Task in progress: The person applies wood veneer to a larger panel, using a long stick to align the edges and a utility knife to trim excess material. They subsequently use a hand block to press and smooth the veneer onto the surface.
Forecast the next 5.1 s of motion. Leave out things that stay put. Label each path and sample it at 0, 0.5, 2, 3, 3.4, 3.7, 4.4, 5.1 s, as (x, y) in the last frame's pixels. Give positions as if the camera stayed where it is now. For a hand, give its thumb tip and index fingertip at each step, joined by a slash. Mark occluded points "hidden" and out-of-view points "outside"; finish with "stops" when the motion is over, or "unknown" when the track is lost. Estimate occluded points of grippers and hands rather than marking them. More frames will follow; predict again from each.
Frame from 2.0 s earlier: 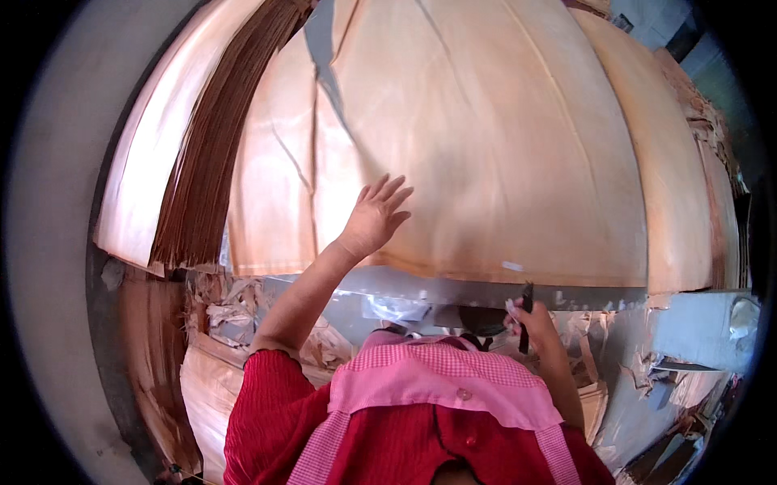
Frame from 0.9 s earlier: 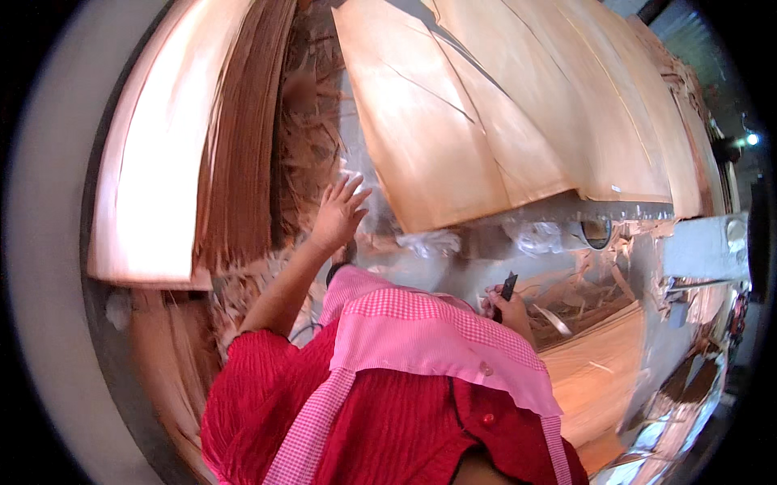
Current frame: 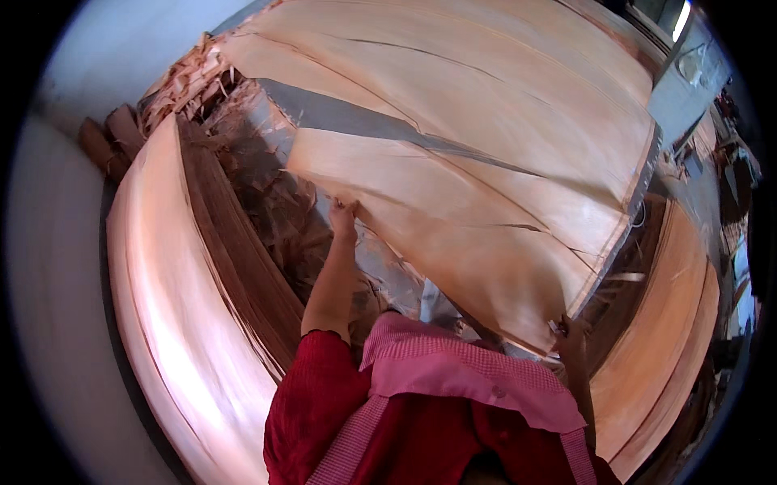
black utility knife: (566, 327) (545, 339) (471, 257) (472, 252) (480, 321) (482, 323) (469, 106) (497, 88)
large split wood veneer sheet: (455, 103) (407, 92) (480, 94) stops
white tape strip: (545, 345) (513, 360) (452, 257) (453, 256) (450, 221) (448, 194) (439, 130) (489, 89)
left hand: (356, 199)/(348, 190) (279, 163)/(297, 155) (453, 224)/(472, 208) (453, 222)/(471, 218) (445, 232)/(467, 224) (421, 111)/(426, 91) (432, 86)/(439, 67) (459, 78)/(467, 69)
right hand: (556, 328)/(561, 317) (538, 337)/(539, 339) (469, 238)/(464, 245) (470, 231)/(465, 245) (482, 304)/(478, 312) (493, 299)/(489, 305) (461, 94)/(461, 102) (495, 97)/(497, 101)

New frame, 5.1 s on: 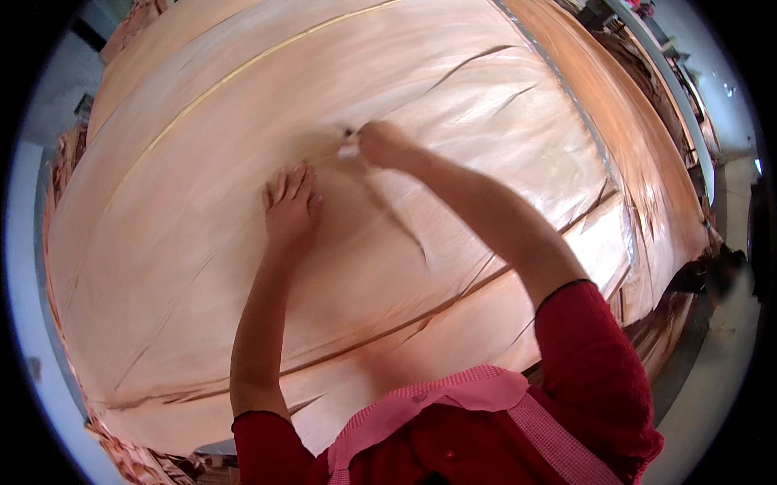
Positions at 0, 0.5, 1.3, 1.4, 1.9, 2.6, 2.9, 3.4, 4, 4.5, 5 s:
black utility knife: (354, 136) (456, 109) (516, 102) (511, 89) (483, 76) (580, 114) (540, 112) (566, 94) (420, 321) (290, 453) (256, 434)
white tape strip: (348, 149) (429, 182) (470, 140) (474, 132) (464, 120) (561, 115) (524, 109) (492, 177) (392, 345) (264, 461) (223, 415)
left hand: (321, 193)/(309, 169) (424, 110)/(429, 92) (433, 125)/(429, 101) (432, 125)/(428, 102) (454, 69)/(458, 53) (515, 116)/(516, 91) (514, 105)/(514, 88) (508, 113)/(518, 108) (398, 351)/(405, 333) (255, 471)/(248, 462) (187, 401)/(167, 382)
right hand: (371, 150)/(378, 151) (432, 99)/(436, 108) (499, 84)/(495, 88) (491, 70)/(488, 74) (468, 65)/(467, 71) (563, 98)/(558, 98) (520, 97)/(522, 106) (558, 103)/(558, 104) (398, 341)/(391, 337) (278, 459)/(259, 430) (236, 427)/(239, 424)

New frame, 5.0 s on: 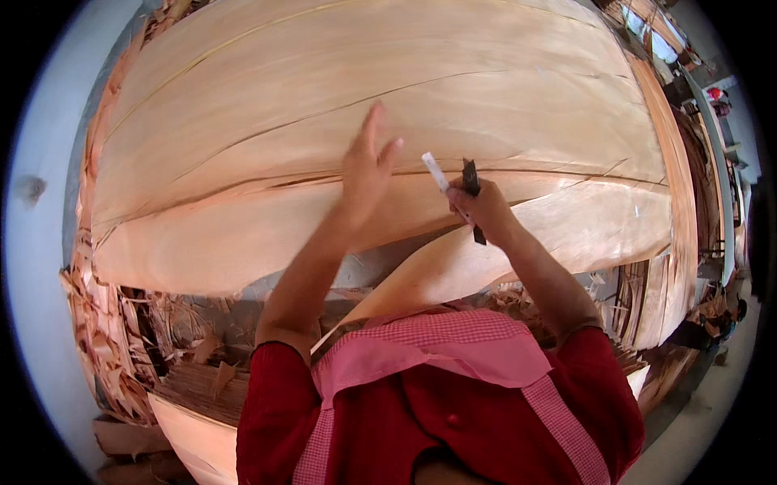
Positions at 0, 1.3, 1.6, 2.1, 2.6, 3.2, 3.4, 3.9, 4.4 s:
black utility knife: (474, 201) (415, 119) (409, 124) (370, 139) (262, 169) (263, 175) (254, 157) (257, 158) (252, 182)
white tape strip: (437, 175) (396, 112) (394, 128) (344, 134) (261, 186) (252, 175) (247, 165) (237, 152) (234, 167)
left hand: (401, 145)/(390, 116) (377, 106)/(375, 90) (385, 113)/(385, 97) (256, 163)/(245, 137) (235, 172)/(233, 151) (239, 175)/(238, 154) (235, 171)/(232, 150) (227, 169)/(217, 147) (224, 168)/(224, 155)
right hand: (448, 191)/(446, 193) (396, 109)/(396, 116) (403, 111)/(410, 115) (342, 137)/(348, 140) (241, 154)/(248, 165) (247, 162)/(246, 172) (250, 170)/(254, 174) (236, 152)/(236, 155) (236, 174)/(236, 175)

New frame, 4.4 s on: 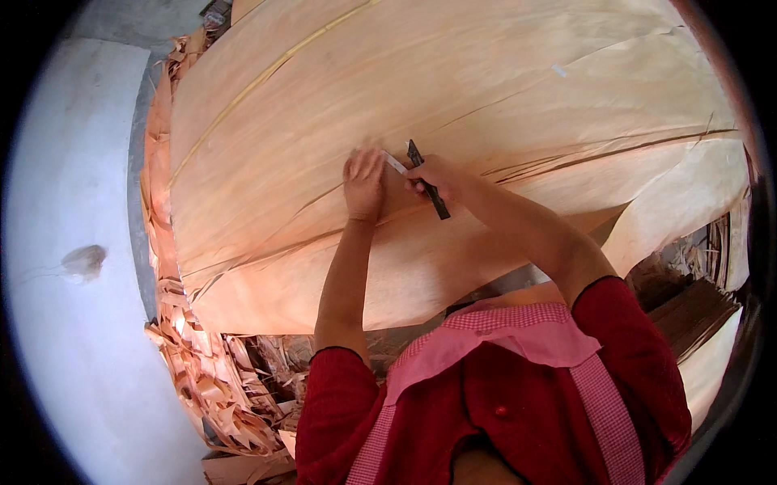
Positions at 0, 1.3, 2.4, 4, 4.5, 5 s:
black utility knife: (427, 179) (624, 59) (327, 217) (259, 336) (267, 366) (236, 342)
white tape strip: (397, 165) hidden (304, 214) (251, 321) (262, 356) (237, 332)
left hand: (382, 169)/(379, 152) (585, 63)/(583, 56) (312, 242)/(298, 222) (208, 295)/(205, 286) (205, 293)/(205, 291) (184, 263)/(179, 253)
right hand: (404, 174)/(403, 175) (612, 56)/(613, 58) (306, 214)/(313, 218) (250, 327)/(256, 324) (260, 358)/(263, 357) (234, 333)/(238, 332)

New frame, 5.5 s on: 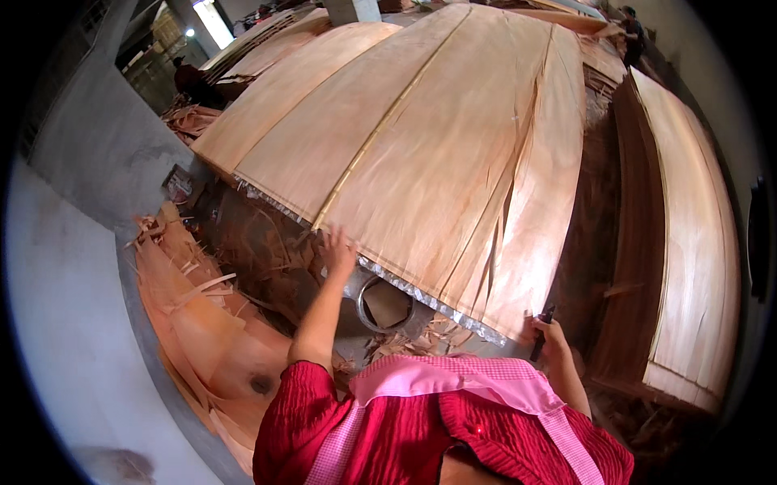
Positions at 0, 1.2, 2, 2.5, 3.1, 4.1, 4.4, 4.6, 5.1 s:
black utility knife: (543, 331) (526, 324) (404, 152) (421, 115) (431, 80) (431, 112) stops
large split wood veneer sheet: (443, 127) (454, 115) (476, 90) stops
white tape strip: hidden (536, 317) (408, 157) (418, 119) hidden hidden hidden hidden hidden
left hand: (354, 244)/(339, 228) (332, 208)/(327, 191) (375, 134)/(380, 119) (408, 120)/(413, 113) (423, 107)/(422, 101) (390, 145)/(393, 127) (351, 191)/(354, 167) (338, 211)/(340, 189) (352, 167)/(353, 152)
right hand: (535, 320)/(536, 320) (534, 322)/(537, 322) (407, 154)/(408, 160) (420, 120)/(421, 125) (428, 81)/(433, 84) (412, 180)/(427, 159) (398, 291)/(403, 292) (383, 314)/(393, 308) (384, 313)/(405, 294)

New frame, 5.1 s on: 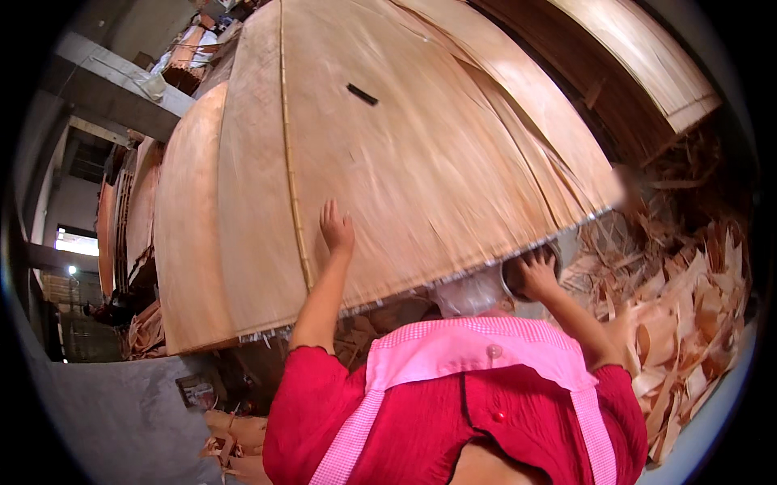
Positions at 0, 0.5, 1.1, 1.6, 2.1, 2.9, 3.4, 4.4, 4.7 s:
round brown sponge block: (522, 273) hidden hidden (525, 272) (526, 267) (529, 261) (609, 247) (614, 115) (581, 97)
left hand: (349, 213)/(334, 200) (322, 104)/(310, 98) (322, 110)/(305, 104) (345, 218)/(334, 202) (396, 318)/(391, 299) (428, 325)/(434, 310) (518, 273)/(524, 254) (550, 180)/(546, 184) (558, 177)/(554, 177)
right hand: (521, 286)/(517, 255) (528, 298)/(528, 281) (528, 295)/(526, 279) (520, 275)/(517, 259) (520, 264)/(520, 257) (535, 253)/(533, 245) (622, 240)/(603, 230) (617, 96)/(602, 106) (579, 84)/(567, 94)

